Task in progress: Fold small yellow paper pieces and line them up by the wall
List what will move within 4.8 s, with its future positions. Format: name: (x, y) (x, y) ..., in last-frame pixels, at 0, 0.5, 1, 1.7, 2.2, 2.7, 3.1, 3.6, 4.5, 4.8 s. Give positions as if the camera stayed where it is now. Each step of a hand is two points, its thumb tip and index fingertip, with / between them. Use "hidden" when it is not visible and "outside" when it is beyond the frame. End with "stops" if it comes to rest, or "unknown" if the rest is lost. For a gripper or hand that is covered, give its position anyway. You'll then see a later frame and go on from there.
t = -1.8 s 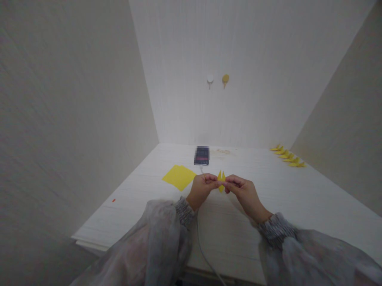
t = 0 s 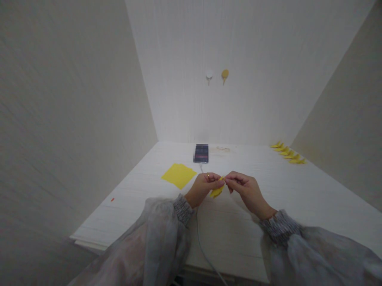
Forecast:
yellow origami paper crane: (218, 189) (217, 190) (217, 190) (217, 189) (220, 186) (219, 184) (221, 185) (218, 176) (222, 189) (221, 191)
left hand: (225, 182)/(223, 184) (225, 182)/(223, 186) (226, 183)/(224, 186) (225, 181)/(224, 184) (226, 180)/(224, 184) (224, 180)/(222, 183) (227, 183)/(225, 183) (217, 176)/(219, 175) (226, 186)/(223, 180) (226, 188)/(225, 185)

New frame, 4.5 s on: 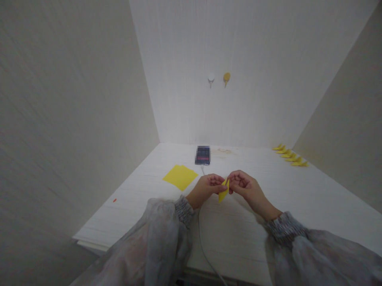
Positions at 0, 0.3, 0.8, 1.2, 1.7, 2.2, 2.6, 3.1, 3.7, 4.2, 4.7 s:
yellow origami paper crane: (224, 191) (223, 194) (222, 197) (221, 196) (221, 191) (221, 189) (221, 188) (223, 184) (223, 186) stops
left hand: (228, 188)/(225, 182) (228, 190)/(227, 187) (230, 194)/(228, 192) (230, 191)/(228, 190) (229, 186)/(226, 186) (227, 184)/(224, 184) (227, 184)/(225, 186) stops
right hand: (229, 184)/(229, 180) (230, 186)/(229, 185) (234, 192)/(231, 195) (235, 191)/(231, 194) (233, 188)/(231, 190) (232, 181)/(230, 186) (229, 182)/(228, 186) (228, 184)/(229, 190) stops

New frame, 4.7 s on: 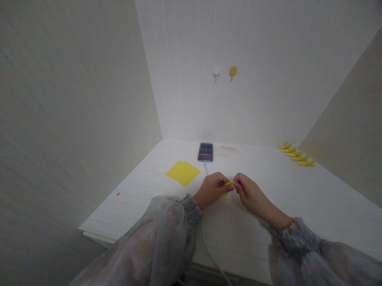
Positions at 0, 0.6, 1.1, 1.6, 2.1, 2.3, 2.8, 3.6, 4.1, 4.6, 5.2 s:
yellow origami paper crane: (227, 188) (226, 186) (227, 185) (236, 178) (237, 186) (238, 188) (237, 184) (234, 180) (233, 178) (235, 175) (234, 174)
left hand: (235, 187)/(230, 187) (234, 186)/(228, 187) (235, 188)/(230, 189) (233, 182)/(229, 184) (237, 187)/(232, 190) (237, 188)/(233, 194) (236, 182)/(231, 190) (230, 176)/(229, 183) (228, 174)/(228, 182) (226, 172)/(225, 180) (224, 171)/(226, 174)
right hand: (235, 183)/(236, 188) (232, 183)/(233, 187) (231, 184)/(234, 189) (239, 182)/(242, 188) (238, 179)/(241, 193) (238, 182)/(239, 196) (237, 179)/(238, 191) (238, 173)/(238, 185) (237, 172)/(240, 183) (239, 172)/(244, 183) (243, 172)/(246, 181)

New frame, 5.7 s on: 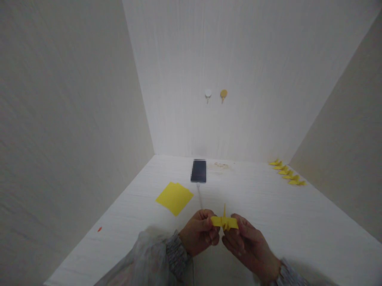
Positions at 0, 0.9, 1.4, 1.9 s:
yellow origami paper crane: (225, 222) (212, 208) (211, 205) (218, 217)
left hand: (211, 219)/(213, 224) (203, 207)/(199, 216) (202, 204)/(199, 214) (210, 213)/(204, 221)
right hand: (237, 220)/(238, 235) (205, 177)/(201, 169) (218, 175)/(213, 173) (226, 208)/(223, 227)

